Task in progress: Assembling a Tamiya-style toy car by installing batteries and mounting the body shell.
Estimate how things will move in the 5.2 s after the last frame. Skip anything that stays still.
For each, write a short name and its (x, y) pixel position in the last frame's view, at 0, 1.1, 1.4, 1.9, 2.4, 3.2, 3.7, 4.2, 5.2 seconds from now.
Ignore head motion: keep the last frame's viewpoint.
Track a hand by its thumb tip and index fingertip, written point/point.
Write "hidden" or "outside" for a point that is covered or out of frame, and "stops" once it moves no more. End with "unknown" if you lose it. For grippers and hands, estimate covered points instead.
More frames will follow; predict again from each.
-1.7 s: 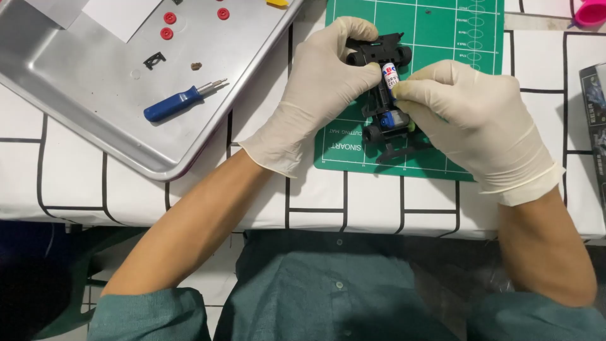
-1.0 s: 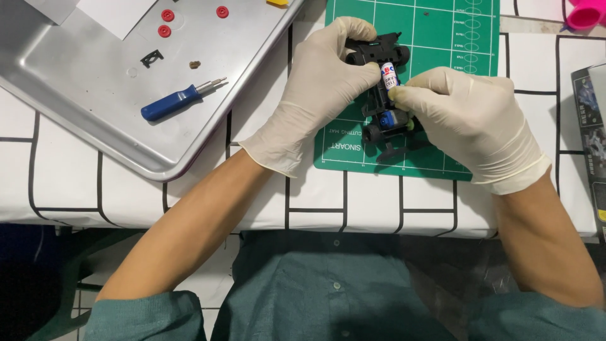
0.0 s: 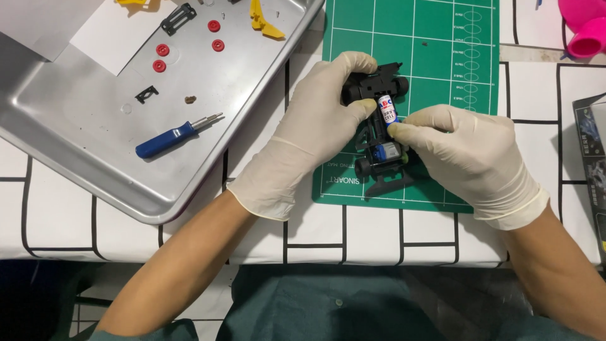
blue and white AA battery: (389, 114) (393, 121) (392, 120) (389, 121) (400, 125) (402, 111) hidden hidden (383, 108)
blue and white AA battery: hidden hidden outside outside outside (403, 81) (409, 111) (406, 115) (379, 119)
left hand: (370, 104)/(374, 70) (368, 103)/(382, 61) (376, 103)/(371, 60) outside outside/(235, 2) (401, 74)/(402, 41) (410, 114)/(428, 51) (395, 90)/(409, 30) (371, 155)/(350, 66)
right hand: (411, 120)/(393, 128) (424, 131)/(393, 120) (417, 127)/(392, 114) (420, 125)/(390, 117) (424, 126)/(393, 118) (464, 97)/(444, 91) (402, 135)/(429, 85) (407, 115)/(429, 101) (387, 130)/(382, 121)

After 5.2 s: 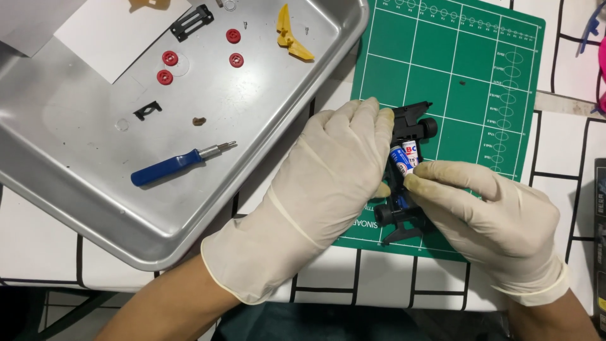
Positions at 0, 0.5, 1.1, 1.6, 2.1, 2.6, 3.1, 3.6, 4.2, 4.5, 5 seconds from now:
black toy car chassis: (402, 172) (402, 175) (401, 176) (399, 179) (401, 180) (417, 174) (434, 178) (460, 171) (465, 203) (455, 199) (458, 202)
blue and white AA battery: (411, 156) (411, 160) (410, 163) (409, 166) (410, 168) (425, 169) (436, 172) (460, 165) (463, 199) (454, 197) (454, 200)
blue and white AA battery: (403, 165) (401, 164) (401, 166) (401, 169) (402, 168) (404, 164) (413, 167) (425, 155) (428, 179) (424, 180) (424, 183)
small silver motor with blue cap: (405, 201) (404, 202) (403, 203) (403, 206) (404, 207) (415, 206) (422, 209) (436, 212) (436, 237) (427, 233) (431, 236)
left hand: (386, 197)/(382, 106) (388, 191)/(373, 129) (387, 178)/(368, 131) (384, 169)/(365, 138) (390, 188)/(377, 134) (406, 176)/(418, 73) (428, 178)/(426, 139) (463, 175)/(446, 133) (462, 204)/(444, 136) (455, 201)/(439, 134) (455, 203)/(441, 141)
right hand: (414, 183)/(412, 176) (415, 180)/(408, 181) (410, 179)/(404, 178) (424, 173)/(400, 178) (413, 182)/(402, 178) (474, 191)/(411, 177) (470, 200)/(421, 191) (468, 193)/(438, 183) (534, 172)/(491, 104) (484, 169)/(488, 112) (471, 167)/(481, 121)

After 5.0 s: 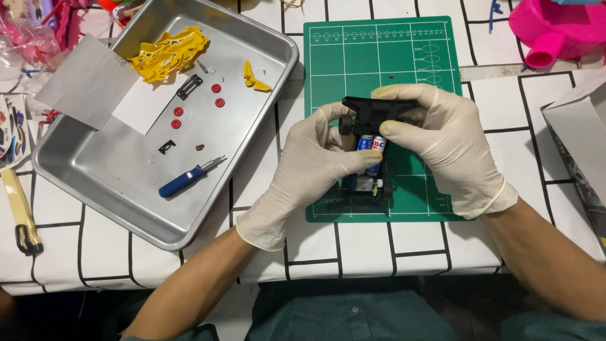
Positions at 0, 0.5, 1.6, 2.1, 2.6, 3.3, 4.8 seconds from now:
black toy car chassis: (370, 152) (372, 152) (370, 150) (359, 134) (323, 97) (327, 104) (322, 114)
blue and white AA battery: (376, 154) (376, 156) (378, 153) (366, 134) (330, 98) (332, 105) (328, 110)
blue and white AA battery: (364, 152) (364, 154) (365, 150) (352, 135) (317, 103) (319, 108) (315, 115)
small silver motor with blue cap: (364, 184) (364, 184) (364, 182) (357, 167) (333, 133) (334, 138) (333, 154)
left hand: (380, 157)/(364, 117) (381, 160)/(365, 121) (380, 153)/(366, 113) (371, 134)/(352, 105) (326, 91)/(319, 74) (332, 101)/(328, 80) (327, 111)/(311, 83)
right hand: (380, 127)/(378, 94) (380, 128)/(379, 100) (382, 123)/(378, 95) (391, 113)/(390, 65) (358, 149)/(361, 122) (367, 144)/(355, 129) (363, 159)/(355, 151)

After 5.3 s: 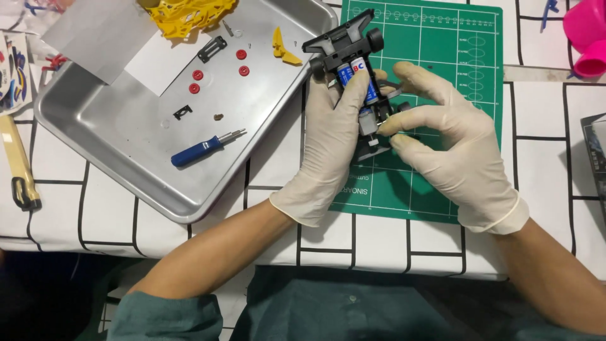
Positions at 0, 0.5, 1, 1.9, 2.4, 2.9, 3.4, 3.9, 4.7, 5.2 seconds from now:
black toy car chassis: (358, 87) (360, 90) (359, 90) (354, 78) (341, 74) (339, 74) (346, 82) (337, 75) (360, 84) (360, 84)
blue and white AA battery: (365, 81) (368, 84) (366, 85) (358, 75) (346, 68) (342, 66) (349, 72) (342, 66) (367, 81) (366, 82)
blue and white AA battery: (350, 84) (354, 88) (352, 89) (344, 78) (332, 72) (328, 70) (336, 75) (329, 70) (352, 82) (352, 83)
small silver motor with blue cap: (368, 124) (371, 130) (370, 127) (428, 104) (418, 113) (412, 116) (407, 118) (427, 99) (427, 131) (433, 136)
left hand: (362, 71)/(361, 60) (367, 79)/(362, 67) (364, 79)/(357, 65) (357, 66)/(350, 55) (343, 59)/(338, 46) (338, 58)/(334, 44) (349, 66)/(345, 56) (341, 58)/(335, 45) (367, 74)/(358, 58) (367, 75)/(359, 58)
right hand: (395, 138)/(386, 129) (357, 147)/(373, 107) (388, 122)/(375, 119) (425, 107)/(432, 65) (406, 122)/(407, 94) (398, 118)/(402, 100) (411, 109)/(397, 104) (416, 105)/(419, 80) (420, 150)/(433, 124) (436, 148)/(427, 112)

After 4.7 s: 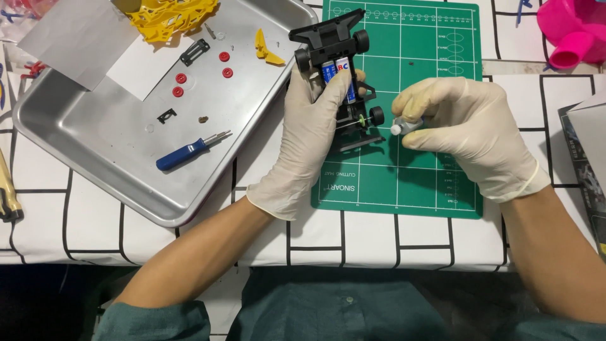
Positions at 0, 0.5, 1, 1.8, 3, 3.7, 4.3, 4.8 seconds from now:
black toy car chassis: (340, 81) (340, 82) (341, 84) (360, 96) (377, 101) (375, 101) (382, 102) (386, 96)
blue and white AA battery: (347, 79) (346, 80) (347, 80) (367, 92) (383, 95) (381, 94) (388, 97) (392, 93)
blue and white AA battery: (332, 81) (332, 81) (333, 82) (353, 90) (370, 96) (367, 92) (375, 96) (378, 93)
small silver motor with blue cap: (407, 125) (413, 130) (399, 123) (370, 129) hidden (377, 127) stops
left hand: (346, 71)/(338, 57) (345, 73)/(338, 57) (346, 73)/(340, 61) (362, 77)/(364, 77) (377, 133)/(384, 88) (381, 125)/(371, 84) (387, 131)/(382, 84) (389, 130)/(387, 77)
right hand: (401, 145)/(412, 119) (416, 142)/(407, 107) (410, 133)/(402, 108) (369, 134)/(374, 120) (374, 126)/(380, 123) (405, 108)/(402, 104) (402, 117)/(406, 107) (436, 92)/(432, 87)

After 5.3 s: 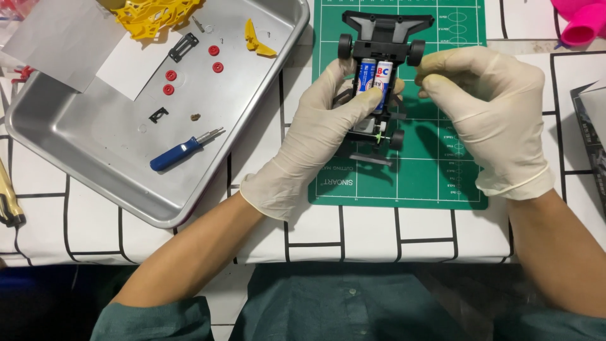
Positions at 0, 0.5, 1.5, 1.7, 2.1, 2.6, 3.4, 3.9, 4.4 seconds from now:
black toy car chassis: (376, 89) (386, 105) (397, 116) stops
blue and white AA battery: (381, 85) (393, 107) (404, 117) stops
blue and white AA battery: (365, 82) (377, 105) (388, 115) stops
small silver motor with blue cap: (365, 125) (377, 144) (385, 155) stops
left hand: (382, 86)/(385, 65) (399, 117)/(398, 96) (410, 129)/(400, 122) stops
right hand: (427, 78)/(424, 64) (425, 88)/(414, 63) (419, 86)/(426, 68) (418, 85)/(423, 69) (418, 86)/(421, 69) (417, 85)/(416, 72) (412, 89)/(412, 68) stops

